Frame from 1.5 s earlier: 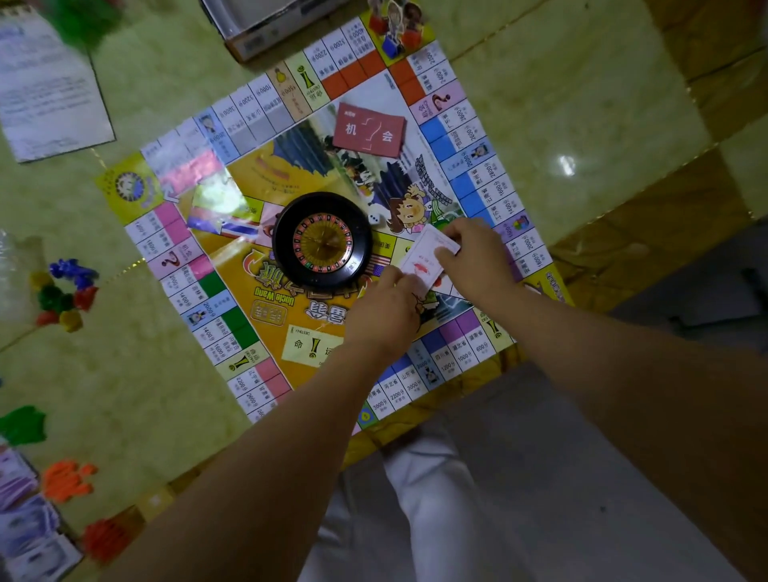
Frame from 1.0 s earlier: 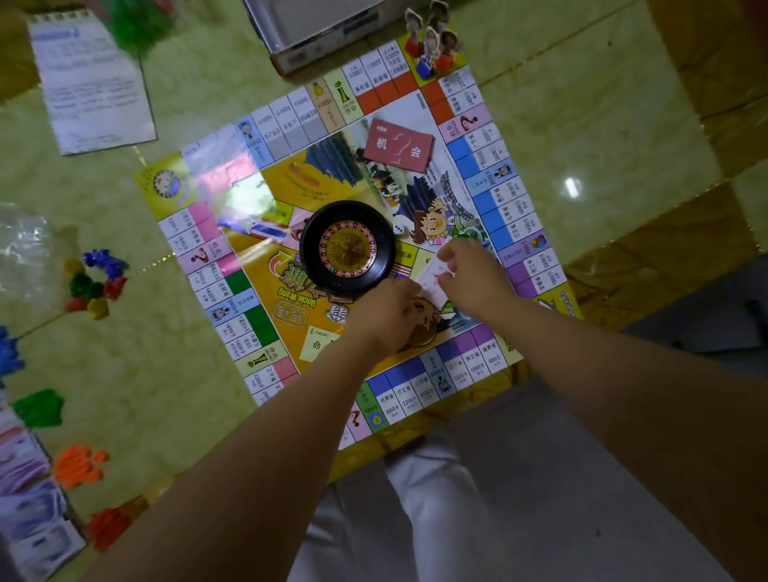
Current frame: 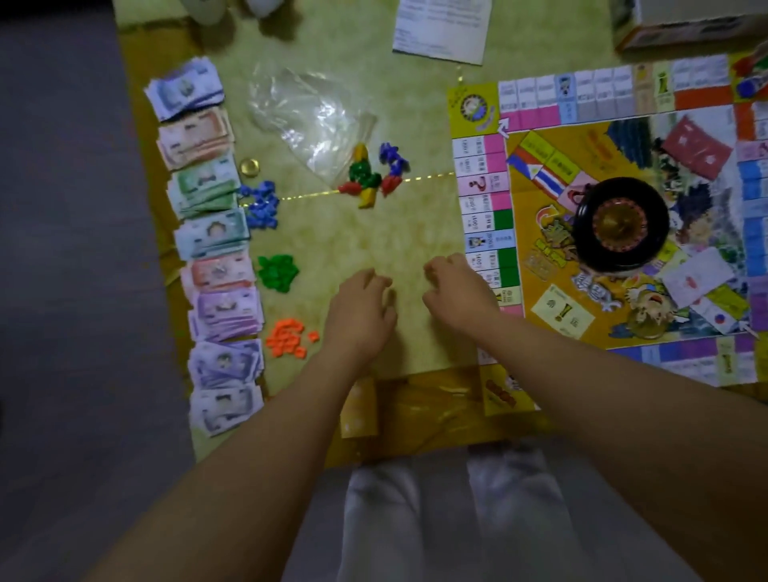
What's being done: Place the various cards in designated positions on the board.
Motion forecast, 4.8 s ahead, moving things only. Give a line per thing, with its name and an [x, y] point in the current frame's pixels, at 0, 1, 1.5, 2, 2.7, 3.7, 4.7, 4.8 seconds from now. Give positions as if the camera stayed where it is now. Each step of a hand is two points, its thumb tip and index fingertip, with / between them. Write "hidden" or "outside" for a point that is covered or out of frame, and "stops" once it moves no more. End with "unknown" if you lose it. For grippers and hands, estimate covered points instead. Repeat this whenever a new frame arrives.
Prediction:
yellow card stack: [358, 408] [358, 408] [347, 410] [353, 414] [396, 418] [414, 404] [429, 374] [431, 372]
left hand: [389, 302]/[387, 272] [312, 346]/[316, 331] [324, 401]/[340, 375] [336, 395]/[340, 379] [358, 400]/[380, 365] [409, 414]/[406, 391] [403, 371]/[410, 360] [404, 364]/[411, 351]
right hand: [428, 285]/[427, 261] [348, 379]/[345, 337] [371, 404]/[367, 376] [365, 410]/[366, 374] [397, 431]/[408, 422] [407, 405]/[422, 388] [441, 367]/[433, 358] [444, 364]/[436, 356]

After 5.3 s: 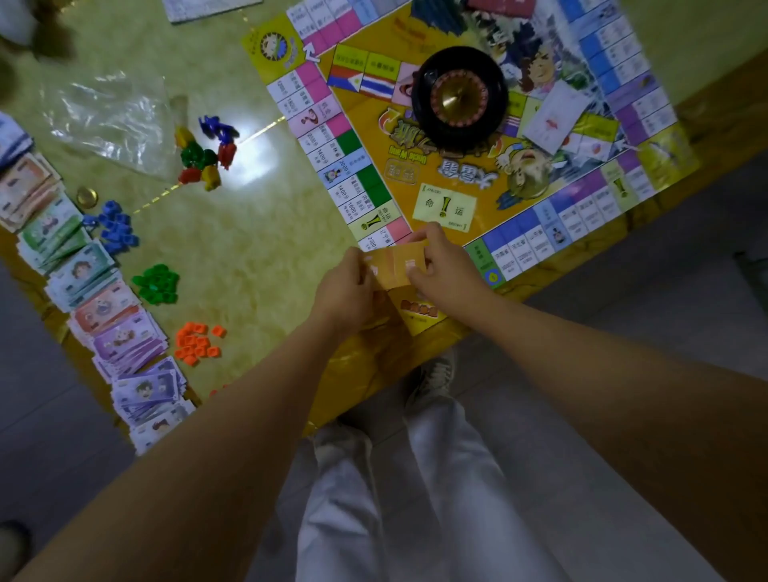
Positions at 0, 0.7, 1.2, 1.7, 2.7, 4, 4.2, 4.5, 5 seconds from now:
yellow card stack: [396, 265] [458, 212] [444, 208] [441, 206] [434, 211] stops
bunch of orange toy houses: [197, 343] [197, 343] [197, 343] [197, 343] [197, 343] [209, 341] [226, 335] [247, 325] [239, 310]
left hand: [371, 268]/[372, 267] [432, 203]/[421, 195] [430, 226]/[441, 211] [428, 234]/[427, 212] [188, 366]/[176, 346] [196, 357]/[196, 332] [213, 347]/[212, 324] [223, 342]/[223, 323] [218, 321]/[211, 311]
right hand: [405, 267]/[408, 242] [465, 237]/[477, 191] [453, 225]/[463, 182] [457, 226]/[451, 215] [274, 338]/[259, 306] [218, 347]/[206, 320] [234, 340]/[223, 316] [251, 329]/[247, 308] [267, 287]/[268, 283]

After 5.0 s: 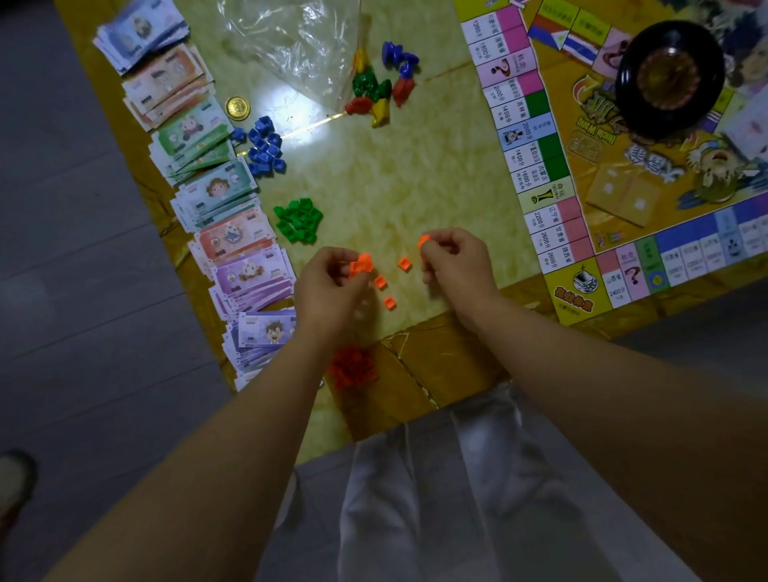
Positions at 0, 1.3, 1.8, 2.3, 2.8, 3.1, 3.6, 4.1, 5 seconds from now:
bunch of orange toy houses: [386, 264] [393, 265] [414, 259] [408, 270] [390, 274] [386, 280] [406, 296] [389, 291] [744, 254]
left hand: [362, 272]/[357, 259] [377, 238]/[366, 223] [365, 245]/[353, 244] [374, 233]/[367, 227] [340, 268]/[339, 290] [362, 261]/[354, 294] [354, 258]/[345, 290] [362, 259]/[383, 276] [684, 252]/[667, 262]
right hand: [423, 245]/[422, 241] [402, 268]/[406, 251] [431, 227]/[420, 252] [424, 237]/[411, 248] [400, 249]/[395, 253] [391, 259]/[398, 253] [382, 294]/[415, 303] [405, 282]/[404, 302] [728, 243]/[716, 255]

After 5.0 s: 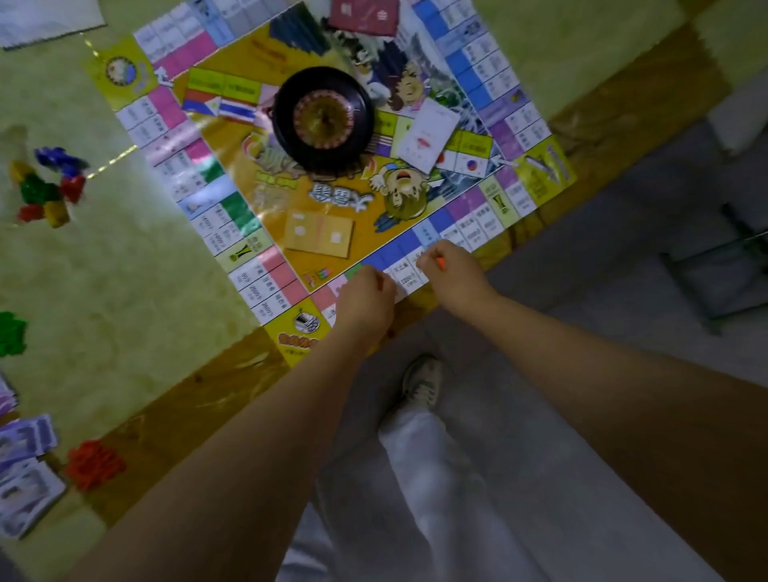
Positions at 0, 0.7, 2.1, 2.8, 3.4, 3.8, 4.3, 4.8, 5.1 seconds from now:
bunch of orange toy houses: [437, 263] [423, 229] [408, 240] [418, 243] [406, 254] stops
left hand: [383, 274]/[383, 283] [368, 245]/[364, 244] [389, 270]/[389, 247] [385, 266]/[371, 231] [390, 286]/[385, 246] [387, 276]/[380, 239] [235, 377]/[226, 350] [54, 516]/[37, 486] [81, 488]/[69, 451]
right hand: [421, 256]/[421, 267] [415, 221]/[420, 219] [415, 244]/[400, 232] [448, 247]/[448, 203] [431, 253]/[412, 221] [429, 251]/[414, 218] [267, 348]/[242, 321] [121, 457]/[88, 420] [107, 467]/[85, 442]

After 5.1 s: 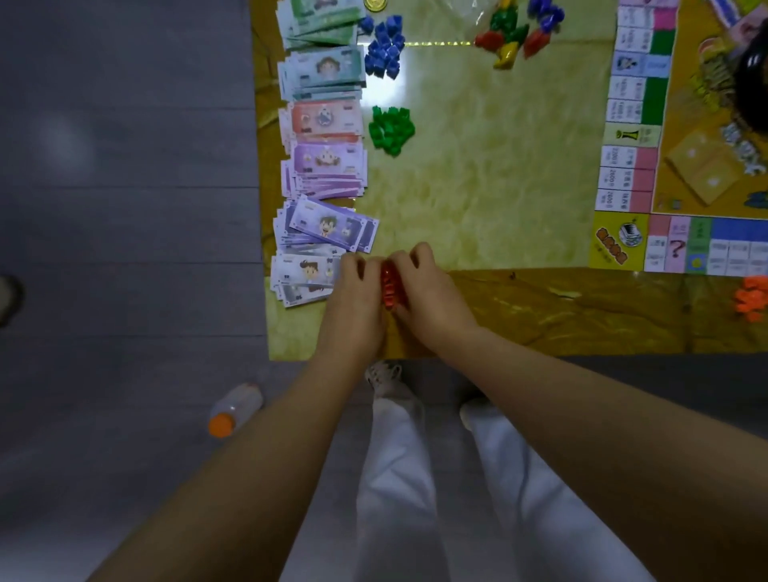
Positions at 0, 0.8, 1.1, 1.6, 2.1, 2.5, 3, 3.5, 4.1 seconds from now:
bunch of red toy houses: [390, 283] [423, 242] [430, 246] [394, 288] [408, 274] [395, 274] [362, 265] [474, 206] hidden
left hand: [375, 302]/[381, 265] [400, 243]/[391, 230] [401, 234]/[411, 222] [351, 258]/[360, 292] [408, 293]/[380, 277] [363, 260]/[367, 269] [347, 249]/[370, 255] [470, 188]/[488, 195] [567, 141]/[569, 147]
right hand: [397, 298]/[393, 266] [465, 236]/[454, 230] [467, 234]/[462, 238] [393, 278]/[416, 282] [434, 258]/[429, 277] [397, 247]/[429, 274] [396, 254]/[408, 278] [543, 168]/[525, 181] [631, 138]/[678, 75]

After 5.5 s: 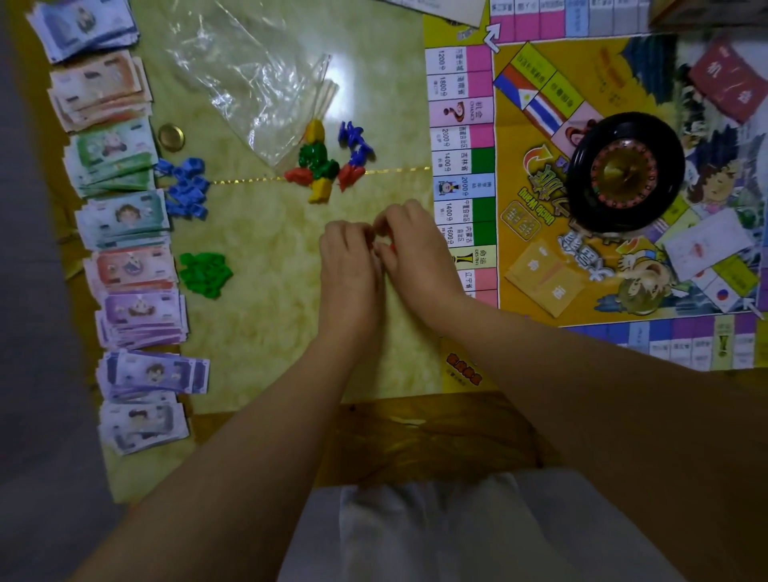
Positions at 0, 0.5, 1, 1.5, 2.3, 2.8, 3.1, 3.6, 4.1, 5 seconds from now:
bunch of green toy houses: [205, 274] [205, 274] [205, 274] [205, 274] [211, 274] [214, 263] [219, 260] [201, 281] [219, 279] [220, 308]
left hand: [367, 254]/[363, 234] [368, 275]/[362, 224] [373, 282]/[352, 229] [331, 273]/[328, 235] [200, 294]/[193, 254] [197, 274]/[190, 252] [184, 277]/[173, 257] [132, 247]/[121, 293] [221, 257]/[204, 289] [170, 276]/[165, 312]
right hand: [381, 242]/[379, 226] [398, 254]/[379, 222] [405, 267]/[403, 221] [371, 273]/[360, 221] [227, 284]/[202, 244] [230, 256]/[236, 237] [267, 227]/[249, 231] [204, 277]/[229, 273] [259, 242]/[253, 269] [208, 247]/[233, 267]

